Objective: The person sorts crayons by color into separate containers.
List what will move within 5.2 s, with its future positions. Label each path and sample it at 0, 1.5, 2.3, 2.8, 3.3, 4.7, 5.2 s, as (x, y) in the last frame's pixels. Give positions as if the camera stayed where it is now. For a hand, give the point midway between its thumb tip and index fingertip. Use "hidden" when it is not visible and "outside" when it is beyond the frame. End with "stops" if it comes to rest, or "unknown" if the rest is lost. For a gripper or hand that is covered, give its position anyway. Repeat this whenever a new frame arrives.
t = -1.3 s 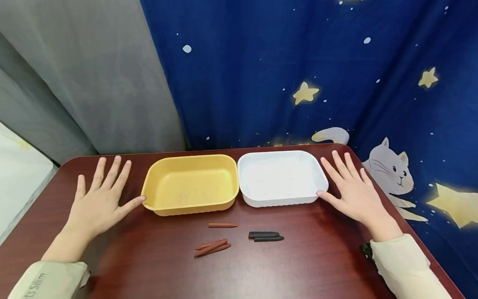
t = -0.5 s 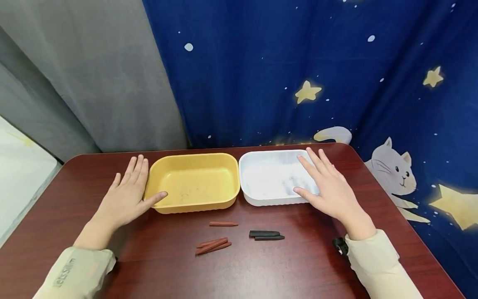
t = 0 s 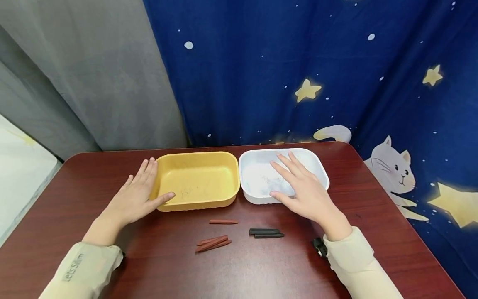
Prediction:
brown crayon: (212, 244) (212, 244) (209, 244) (208, 239) (206, 222) (193, 187) (193, 189)
right hand: (267, 178) (208, 243) (215, 244) (211, 238) (208, 222) (195, 189) (194, 191)

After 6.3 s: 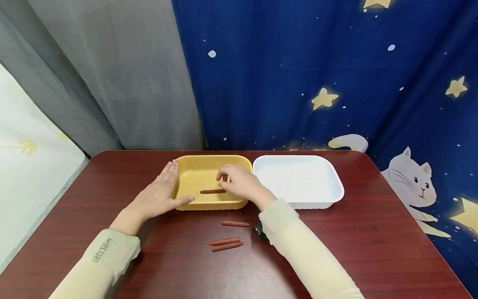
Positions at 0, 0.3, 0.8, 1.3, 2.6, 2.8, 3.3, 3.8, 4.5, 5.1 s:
brown crayon: (236, 223) (236, 223) (236, 223) (236, 223) (234, 229) (234, 232) (231, 232) (227, 225) (221, 198) (216, 184)
right hand: (214, 184) (223, 187) (231, 201) (231, 223) (231, 228) (232, 231) (230, 233) (226, 226) (219, 199) (213, 186)

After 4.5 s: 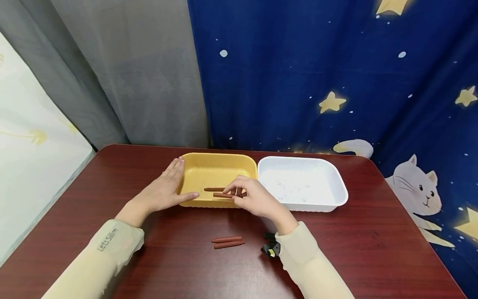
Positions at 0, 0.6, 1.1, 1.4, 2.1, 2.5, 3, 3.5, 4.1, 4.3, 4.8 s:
brown crayon: (226, 196) (221, 182) (218, 181) (218, 183) (220, 186) (221, 183) (223, 179) stops
right hand: (224, 197) (218, 184) (215, 182) (215, 184) (217, 186) (211, 183) (214, 186) (217, 210) (217, 235) (219, 238) (221, 240)

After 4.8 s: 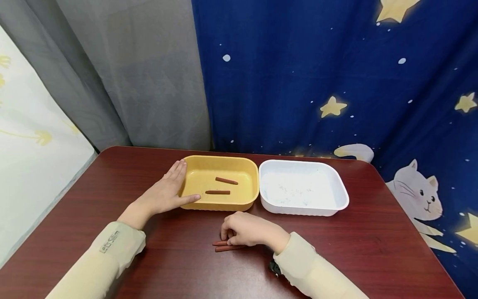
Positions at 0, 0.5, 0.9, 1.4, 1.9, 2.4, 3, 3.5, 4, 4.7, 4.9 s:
brown crayon: (226, 243) (225, 243) (224, 245) (222, 243) (218, 237) (216, 216) (219, 196) (218, 189) stops
right hand: (222, 243) (224, 245) (222, 246) (218, 246) (215, 238) (212, 218) (213, 198) (214, 191) stops

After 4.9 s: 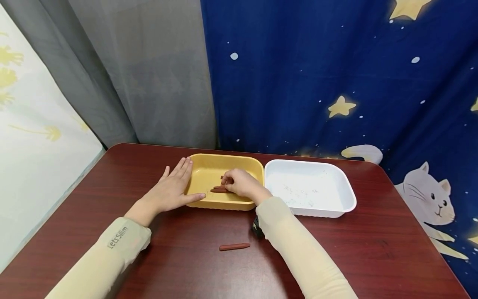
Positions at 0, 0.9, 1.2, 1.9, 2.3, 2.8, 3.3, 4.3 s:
brown crayon: (235, 247) (235, 247) (235, 247) (235, 247) (235, 247) (232, 250) (232, 247) (230, 225)
right hand: (219, 188) (233, 185) (239, 196) (228, 234) (224, 248) (226, 252) (225, 247) (220, 227)

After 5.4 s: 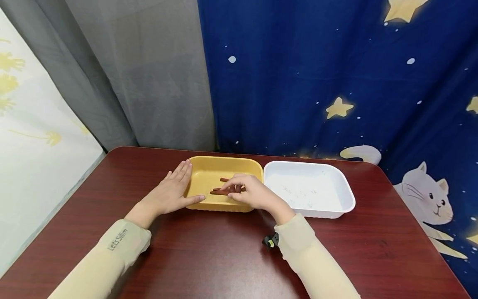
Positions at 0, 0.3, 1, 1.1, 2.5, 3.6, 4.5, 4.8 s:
right hand: (220, 195) (218, 190) (217, 188) (217, 188) (243, 180) (324, 185) (332, 187) (332, 188)

